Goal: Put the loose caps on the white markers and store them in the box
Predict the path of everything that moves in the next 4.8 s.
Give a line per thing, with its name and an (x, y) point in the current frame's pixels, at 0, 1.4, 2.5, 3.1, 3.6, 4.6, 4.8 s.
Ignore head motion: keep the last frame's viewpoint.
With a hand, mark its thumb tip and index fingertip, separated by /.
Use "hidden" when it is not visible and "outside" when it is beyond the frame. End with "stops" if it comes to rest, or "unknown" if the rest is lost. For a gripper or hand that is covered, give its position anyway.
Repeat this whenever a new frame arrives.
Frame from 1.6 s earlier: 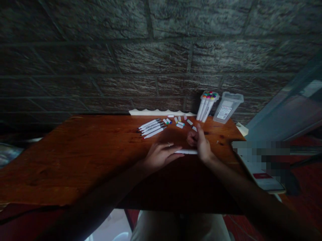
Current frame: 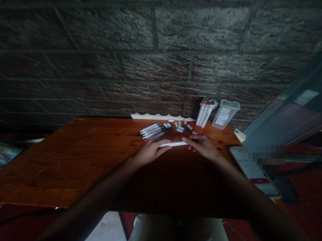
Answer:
white marker, first: (174, 144) (175, 139) (202, 119) (217, 92) hidden hidden hidden
left hand: (170, 148)/(172, 143) (171, 145)/(174, 136) (168, 142)/(169, 134) (167, 142)/(170, 134) (167, 142)/(169, 134) (168, 140)/(169, 133) (162, 135)/(161, 125)
right hand: (185, 138)/(186, 146) (188, 134)/(186, 136) (214, 116)/(214, 113) (221, 82)/(226, 73) (216, 97)/(214, 99) (269, 174)/(257, 165) (268, 156)/(253, 153)

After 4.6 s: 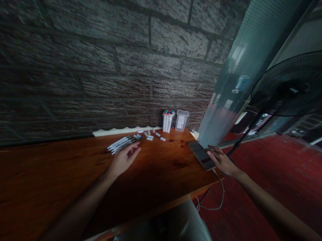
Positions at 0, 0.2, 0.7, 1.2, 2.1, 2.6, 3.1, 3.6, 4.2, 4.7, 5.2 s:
white cap with blue end: (163, 139) (163, 139) (163, 139) (163, 139) (163, 139) (156, 142) (163, 139) (164, 140) (162, 140) stops
left hand: (139, 150)/(139, 144) (133, 146)/(131, 138) (125, 151)/(126, 149) (128, 144)/(129, 143) (127, 143)/(127, 139) (128, 144)/(126, 140) (128, 143)/(127, 141) (127, 143)/(127, 140) (130, 144)/(129, 141) (125, 142)/(124, 140) (125, 143)/(125, 140)
right hand: (208, 155)/(203, 152) (204, 143)/(198, 144) (157, 140)/(157, 144) (161, 139)/(160, 139) (162, 141)/(159, 138) (158, 145)/(156, 139) (163, 141)/(163, 138) (164, 142)/(164, 136) (163, 141)/(160, 139) (161, 138)/(161, 133) (142, 137)/(139, 135)

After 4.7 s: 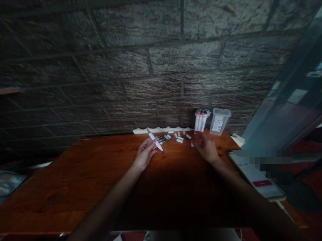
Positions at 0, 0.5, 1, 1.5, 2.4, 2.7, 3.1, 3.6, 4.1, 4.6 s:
white marker with pink tip: (155, 141) (156, 142) (157, 142) (153, 140) (150, 139) (147, 137) (148, 139) (150, 139) (152, 141) (156, 140)
white cap with blue end: (169, 137) (168, 137) (196, 141) hidden hidden (196, 141) stops
white cap with green end: (167, 138) (167, 138) (167, 138) (167, 138) (165, 138) (169, 136) (184, 133) (185, 136) stops
white cap with pink end: (184, 133) (184, 133) (184, 133) (184, 133) hidden hidden hidden (183, 130) (183, 133) (187, 151)
left hand: (156, 142)/(155, 139) (156, 142)/(156, 139) (157, 143)/(157, 140) (153, 140)/(152, 138) (151, 139)/(150, 137) (147, 138)/(147, 136) (148, 138)/(148, 136) (150, 139)/(150, 136) (152, 141)/(153, 138) (158, 144)/(156, 139)
right hand: (192, 141)/(193, 134) (172, 137)/(169, 135) (199, 140)/(196, 139) (185, 136)/(186, 136) (168, 138)/(168, 136) (171, 137)/(169, 135) (187, 133)/(185, 134) (181, 132)/(182, 131) (185, 135)/(181, 133) (190, 152)/(183, 149)

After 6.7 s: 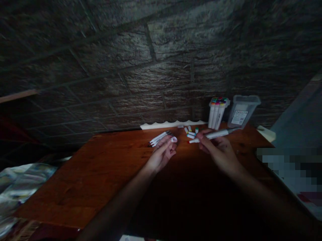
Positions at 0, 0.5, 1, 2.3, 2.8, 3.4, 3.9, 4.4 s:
white marker with pink tip: (213, 135) (209, 145) (215, 141) (207, 141) (197, 143) (201, 141) (196, 140) (200, 145)
white cap with pink end: (174, 139) (181, 144) (180, 143) (180, 145) (182, 148) (192, 147) (183, 145) (185, 152)
left hand: (172, 142)/(171, 138) (179, 145)/(180, 142) (178, 145)/(180, 142) (182, 151)/(180, 143) (182, 153)/(184, 148) (188, 154)/(189, 147) (183, 149)/(184, 145) (186, 157)/(186, 149)
right hand: (198, 137)/(198, 137) (194, 145)/(192, 142) (199, 142)/(197, 137) (194, 142)/(193, 140) (194, 142)/(192, 152) (197, 136)/(196, 142) (197, 139)/(192, 140) (197, 139)/(203, 148)

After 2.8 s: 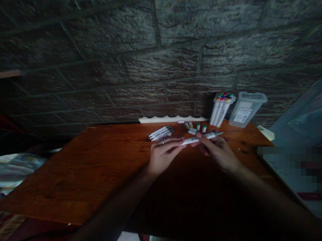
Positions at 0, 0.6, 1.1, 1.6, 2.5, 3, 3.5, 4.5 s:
white marker with pink tip: (201, 138) (205, 136) (200, 135) (204, 140) (196, 150) (192, 157) (190, 153) (209, 145)
white cap with pink end: (185, 142) (195, 142) (186, 140) (187, 147) (177, 155) (173, 160) (172, 155) (204, 156)
left hand: (184, 148)/(188, 143) (191, 149)/(192, 142) (186, 144)/(186, 140) (189, 152)/(189, 144) (164, 129)/(180, 134) (162, 135)/(176, 134) (151, 132)/(165, 127) (176, 139)/(175, 134)
right hand: (199, 136)/(195, 147) (201, 131)/(200, 137) (202, 134)/(196, 134) (201, 134)/(207, 144) (192, 142)/(192, 147) unknown

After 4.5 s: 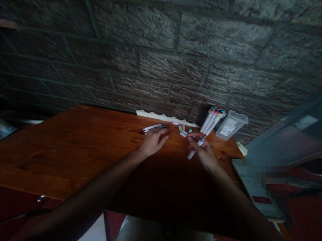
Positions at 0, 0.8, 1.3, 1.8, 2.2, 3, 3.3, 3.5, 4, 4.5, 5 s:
white marker with pink tip: (197, 147) (196, 148) (187, 145) (173, 131) (151, 112) (179, 139) (178, 140) (179, 140) (178, 141) (183, 150) (188, 162)
white cap with pink end: (191, 155) (190, 156) (175, 150) (164, 136) (167, 138) (172, 143) (171, 143) (171, 144) (170, 141) (172, 148) (171, 145)
white cap with pink end: (176, 123) (176, 123) (176, 123) (176, 123) (174, 123) (203, 133) (197, 135) (199, 135) (188, 142) (193, 152) (196, 167)
left hand: (168, 137)/(169, 133) (171, 141)/(174, 134) (171, 140)/(173, 138) (168, 137)/(169, 136) (154, 120)/(156, 120) (172, 146)/(176, 140) (172, 147)/(176, 140) (172, 147)/(176, 140) (170, 145)/(175, 138) (176, 153)/(179, 148) (182, 164)/(183, 159)
right hand: (190, 139)/(189, 138) (192, 134)/(195, 146) (186, 139)/(188, 142) (190, 136)/(189, 134) (175, 124)/(174, 122) (209, 134)/(208, 132) (205, 137)/(203, 133) (205, 137)/(204, 133) (194, 143)/(194, 146) (207, 133)/(206, 148) (207, 135)/(202, 152)

